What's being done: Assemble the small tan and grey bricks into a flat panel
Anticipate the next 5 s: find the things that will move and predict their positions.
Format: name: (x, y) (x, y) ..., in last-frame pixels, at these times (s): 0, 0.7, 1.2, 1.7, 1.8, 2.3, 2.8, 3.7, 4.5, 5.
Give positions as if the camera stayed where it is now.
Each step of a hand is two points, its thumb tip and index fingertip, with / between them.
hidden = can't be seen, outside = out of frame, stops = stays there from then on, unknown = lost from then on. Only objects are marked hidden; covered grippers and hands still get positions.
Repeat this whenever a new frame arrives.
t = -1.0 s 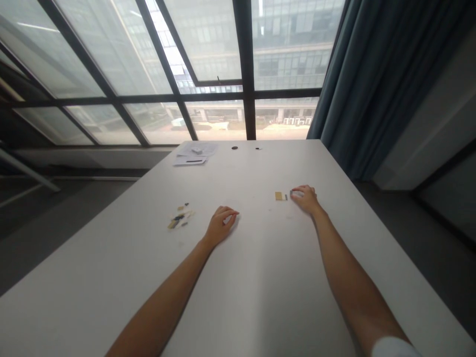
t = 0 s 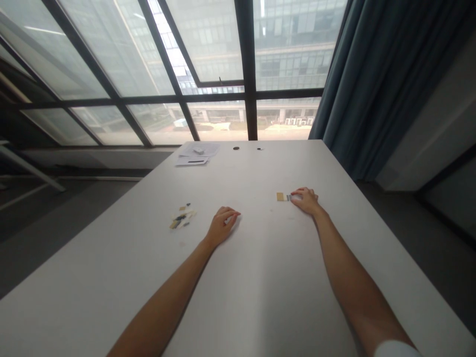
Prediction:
left hand: (236, 215)/(241, 216) (237, 215)/(241, 216) (237, 215)/(241, 216) (236, 215)/(241, 216) (236, 215)/(241, 216) (237, 215)/(240, 216) (238, 216)/(241, 217) (241, 219)/(244, 220) (241, 219)/(245, 220) (230, 209)/(232, 211)
right hand: (292, 200)/(291, 194) (292, 200)/(291, 195) (292, 200)/(291, 195) (291, 200)/(291, 195) (291, 200)/(291, 195) (295, 194)/(294, 190) (268, 187)/(265, 189) (249, 217)/(252, 224) stops

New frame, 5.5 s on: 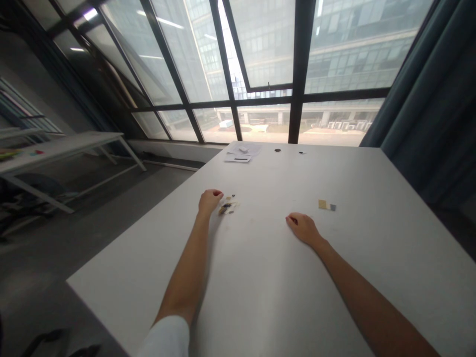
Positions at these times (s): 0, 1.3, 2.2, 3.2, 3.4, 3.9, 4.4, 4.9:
small cream-white brick: hidden (222, 207) (284, 213) stops
left hand: (222, 195)/(221, 195) (223, 204)/(221, 204) (284, 215)/(282, 212) stops
right hand: (288, 218)/(291, 226) (289, 218)/(291, 225) (289, 217)/(286, 211) (289, 215)/(287, 215) stops

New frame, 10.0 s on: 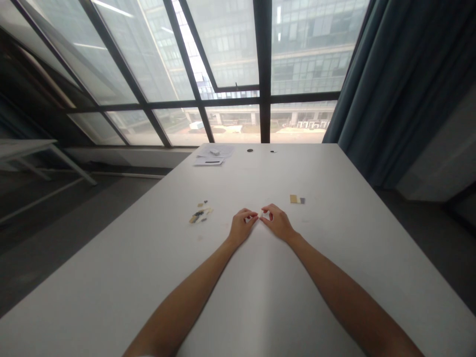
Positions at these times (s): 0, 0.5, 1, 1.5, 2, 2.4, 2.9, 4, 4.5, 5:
small cream-white brick: (260, 213) (260, 213) (260, 213) (260, 212) (260, 213) (260, 213) (260, 213) (269, 200) (320, 177) (308, 198)
right hand: (262, 217)/(261, 211) (262, 217)/(261, 212) (262, 218)/(261, 212) (262, 217)/(261, 211) (263, 218)/(261, 211) (262, 217)/(262, 212) (263, 218)/(262, 211) (269, 203)/(271, 199) (319, 179)/(322, 176) (310, 202)/(311, 198)

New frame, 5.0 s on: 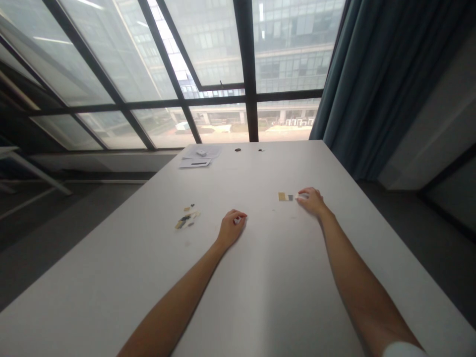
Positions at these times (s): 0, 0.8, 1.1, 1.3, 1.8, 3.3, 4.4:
right hand: (298, 199)/(299, 195) (297, 200)/(297, 197) (297, 200)/(297, 198) (296, 200)/(296, 198) (296, 199)/(296, 198) (282, 184)/(280, 184) (256, 218)/(259, 223)

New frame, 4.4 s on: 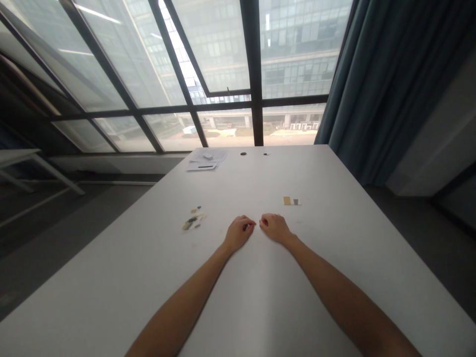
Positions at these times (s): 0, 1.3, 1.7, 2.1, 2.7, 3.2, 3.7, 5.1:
left hand: (252, 226)/(256, 226) (252, 226)/(256, 226) (252, 226)/(256, 225) (252, 225)/(255, 227) (218, 206)/(220, 206) (186, 210)/(187, 210) (187, 212)/(189, 212) (190, 218)/(190, 215)

